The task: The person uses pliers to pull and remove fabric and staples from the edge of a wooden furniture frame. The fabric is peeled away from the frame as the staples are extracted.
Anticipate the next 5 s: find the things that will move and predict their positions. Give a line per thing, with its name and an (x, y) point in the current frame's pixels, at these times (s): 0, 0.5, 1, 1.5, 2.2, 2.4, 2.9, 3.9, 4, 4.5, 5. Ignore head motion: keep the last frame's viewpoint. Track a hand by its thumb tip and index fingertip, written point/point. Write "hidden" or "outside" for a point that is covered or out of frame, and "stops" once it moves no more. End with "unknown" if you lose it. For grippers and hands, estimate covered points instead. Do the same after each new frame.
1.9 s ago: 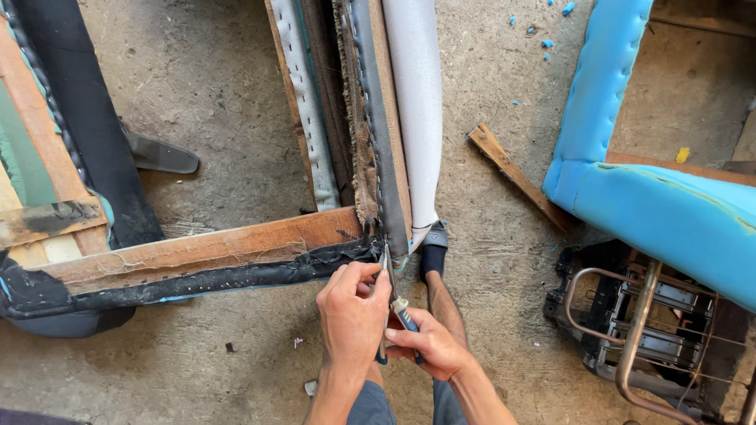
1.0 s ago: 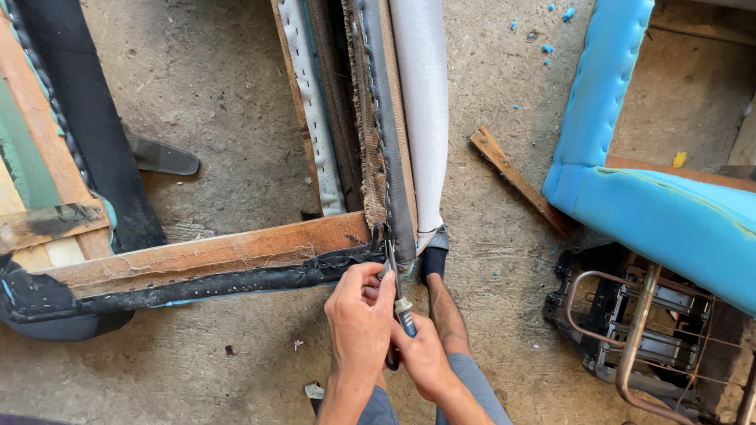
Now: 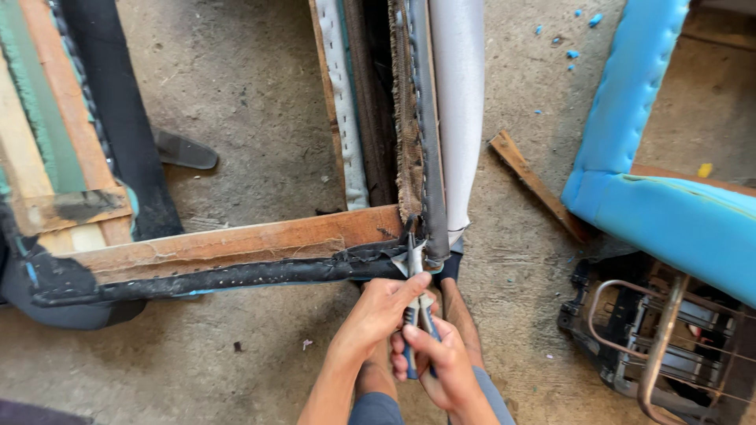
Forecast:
blue-handled needle-nose pliers: (418, 306) (412, 301) (398, 298) (396, 295) (375, 293) (374, 292) (363, 297) (351, 295) (353, 291) (360, 295) (396, 303)
black vinyl fabric strip with white backing: (409, 260) (411, 254) (397, 256) (398, 253) (384, 253) (372, 258) (364, 256) (350, 254) (344, 251) (355, 256) (374, 261)
left hand: (424, 276)/(426, 306) (431, 299)/(408, 309) (423, 295)/(414, 303) (416, 303)/(414, 318) (405, 300)/(397, 317) (394, 300)/(392, 315) (383, 303)/(376, 311) (366, 319)/(359, 306) (364, 317)/(361, 304) (381, 302)/(359, 304) (377, 305)/(368, 294)
right hand: (402, 330)/(394, 328) (405, 347)/(395, 319) (373, 333)/(393, 319) (377, 330)/(375, 332) (378, 337)/(360, 337) (355, 329)/(358, 328) (360, 352)/(349, 320) (353, 364)/(366, 337) (371, 352)/(378, 336) (347, 353)/(356, 312) (429, 332)/(396, 338)

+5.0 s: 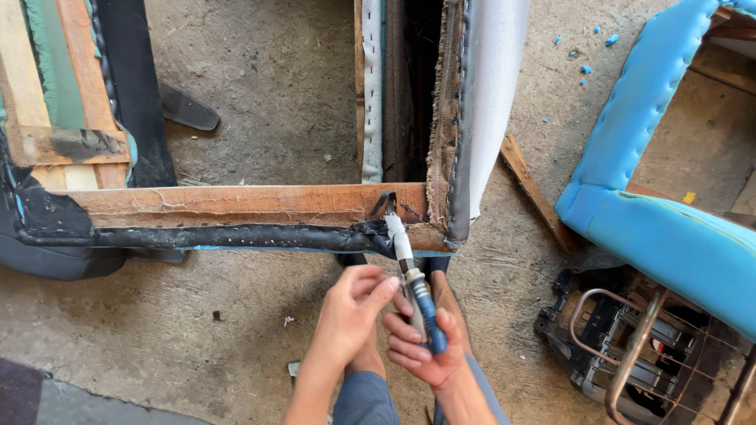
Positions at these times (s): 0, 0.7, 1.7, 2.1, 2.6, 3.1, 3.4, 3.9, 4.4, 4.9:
blue-handled needle-nose pliers: (413, 279) (407, 291) (433, 335) (455, 385) (509, 388) (415, 287) (418, 285) (415, 284) (426, 290) (423, 281)
black vinyl fabric strip with white backing: (396, 235) (392, 241) (391, 262) (397, 278) (373, 289) (362, 255) (363, 255) (361, 256) (354, 248) (302, 259)
left hand: (397, 278)/(385, 267) (417, 290)/(390, 291) (372, 248)/(378, 254) (367, 244)/(375, 251) (355, 242)/(364, 255) (361, 255)/(355, 259) (363, 254)/(357, 259) (361, 255)/(354, 260) (359, 252)/(352, 259) (359, 182)/(354, 188)
right hand: (444, 309)/(411, 312) (397, 319)/(388, 313) (448, 381)/(427, 337) (444, 403)/(425, 367) (463, 402)/(447, 369) (412, 319)/(401, 293) (412, 306)/(401, 293) (413, 292)/(417, 272) (416, 324)/(413, 304) (409, 286)/(413, 288)

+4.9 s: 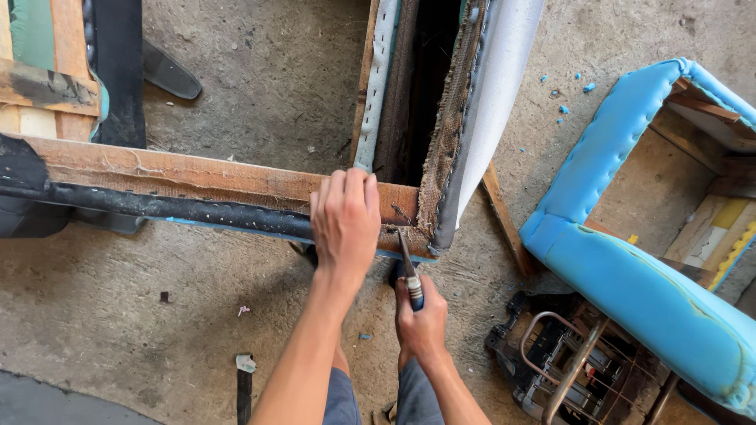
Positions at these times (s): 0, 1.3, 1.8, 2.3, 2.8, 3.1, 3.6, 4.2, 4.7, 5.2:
blue-handled needle-nose pliers: (412, 283) (434, 293) (432, 291) (421, 287) (484, 326) (446, 340) (399, 296) (384, 284) (392, 281) (382, 297)
black vinyl fabric strip with white backing: (305, 248) (309, 246) (308, 245) (305, 247) (308, 246) (366, 242) (371, 240) (361, 231) (360, 235) (353, 240)
left hand: (373, 179)/(365, 184) (367, 170)/(361, 173) (368, 172)/(360, 172) (365, 170)/(358, 172) (377, 180)/(370, 180) (374, 238)/(374, 226) (370, 241)/(371, 228) (362, 239)/(362, 230) (360, 243)/(362, 223) (365, 240)/(362, 232)
right hand: (399, 286)/(401, 289) (419, 320)/(414, 307) (415, 314)/(411, 299) (406, 282)/(406, 284) (472, 340)/(467, 332) (437, 366)/(432, 342) (391, 324)/(390, 298) (367, 291)/(373, 295) (377, 286)/(382, 279) (368, 319)/(356, 304)

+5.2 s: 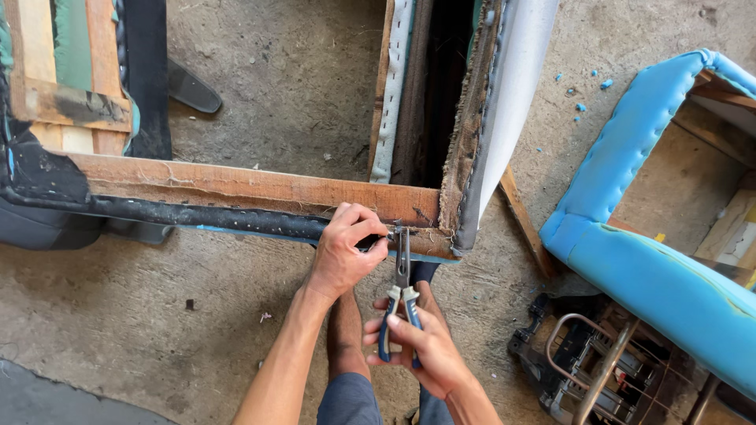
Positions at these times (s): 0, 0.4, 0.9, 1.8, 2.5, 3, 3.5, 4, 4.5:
blue-handled needle-nose pliers: (402, 295) (410, 285) (414, 280) (437, 297) (439, 276) (443, 270) (432, 278) (491, 328) (435, 322)
left hand: (384, 239)/(382, 231) (384, 239)/(382, 231) (383, 236)/(381, 227) (396, 232)/(392, 225) (393, 228)/(391, 221) (393, 230)/(391, 222) (389, 236)/(391, 225) (392, 235)/(385, 230) (370, 251)/(365, 236)
right hand: (390, 316)/(376, 302) (403, 307)/(391, 293) (400, 280)/(405, 280) (434, 324)/(426, 318) (443, 301)/(427, 286) (446, 288)/(435, 287) (421, 283)/(426, 282) (483, 333)/(473, 330) (429, 350)/(418, 334)

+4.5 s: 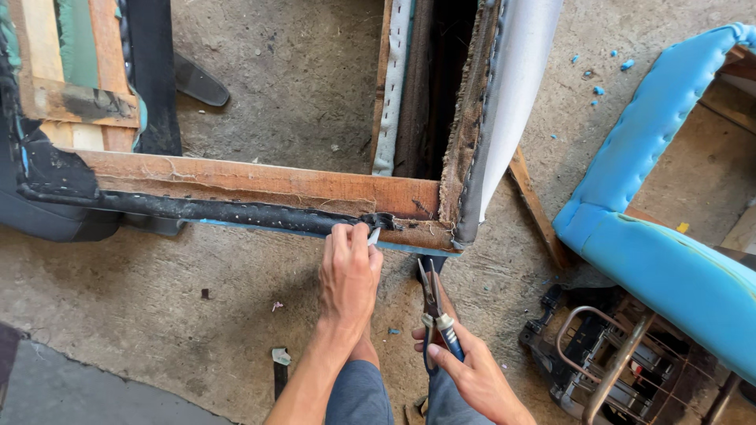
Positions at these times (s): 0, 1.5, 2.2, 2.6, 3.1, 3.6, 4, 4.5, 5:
blue-handled needle-nose pliers: (437, 321) (415, 276) hidden hidden (434, 304) (442, 304) (436, 300) (435, 302) (465, 293)
black vinyl fabric strip with white backing: (373, 231) (392, 238) hidden hidden (429, 247) (427, 248) (427, 254) (426, 250) (424, 248)
left hand: (370, 249)/(364, 234) (409, 231)/(414, 226) (435, 199)/(443, 189) (446, 232)/(455, 221) (430, 235)/(437, 233) (426, 237)/(435, 236) stops
right hand: (430, 349)/(420, 333) (419, 295)/(402, 286) unknown

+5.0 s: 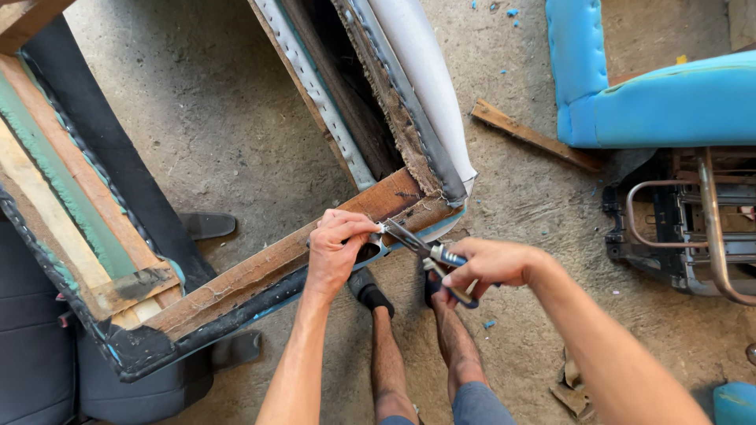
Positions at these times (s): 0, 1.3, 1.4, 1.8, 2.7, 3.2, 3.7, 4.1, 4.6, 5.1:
blue-handled needle-nose pliers: (435, 257) (432, 257) (432, 250) (445, 275) (443, 279) (416, 327) (396, 275) (403, 278) (398, 272) (406, 302)
black vinyl fabric strip with white backing: (373, 242) (376, 248) (378, 246) (372, 239) (365, 244) (369, 246) (369, 243) (371, 253) (372, 256) (358, 255)
left hand: (370, 235)/(376, 227) (377, 245)/(380, 237) (378, 247)/(382, 239) (361, 243)/(365, 234) (371, 257)/(365, 232) (360, 237)/(371, 232) (366, 255)/(372, 247) (361, 268)/(369, 254) (362, 275)/(367, 264) (337, 264)/(340, 252)
right hand: (447, 283)/(439, 282) (429, 266)/(441, 253) (432, 260)/(438, 242) (437, 289)/(433, 269) (430, 285)/(435, 275) (422, 353)/(408, 321) (384, 286)/(382, 292) (393, 291)/(398, 283) (396, 281)/(405, 279) (398, 326)/(405, 322)

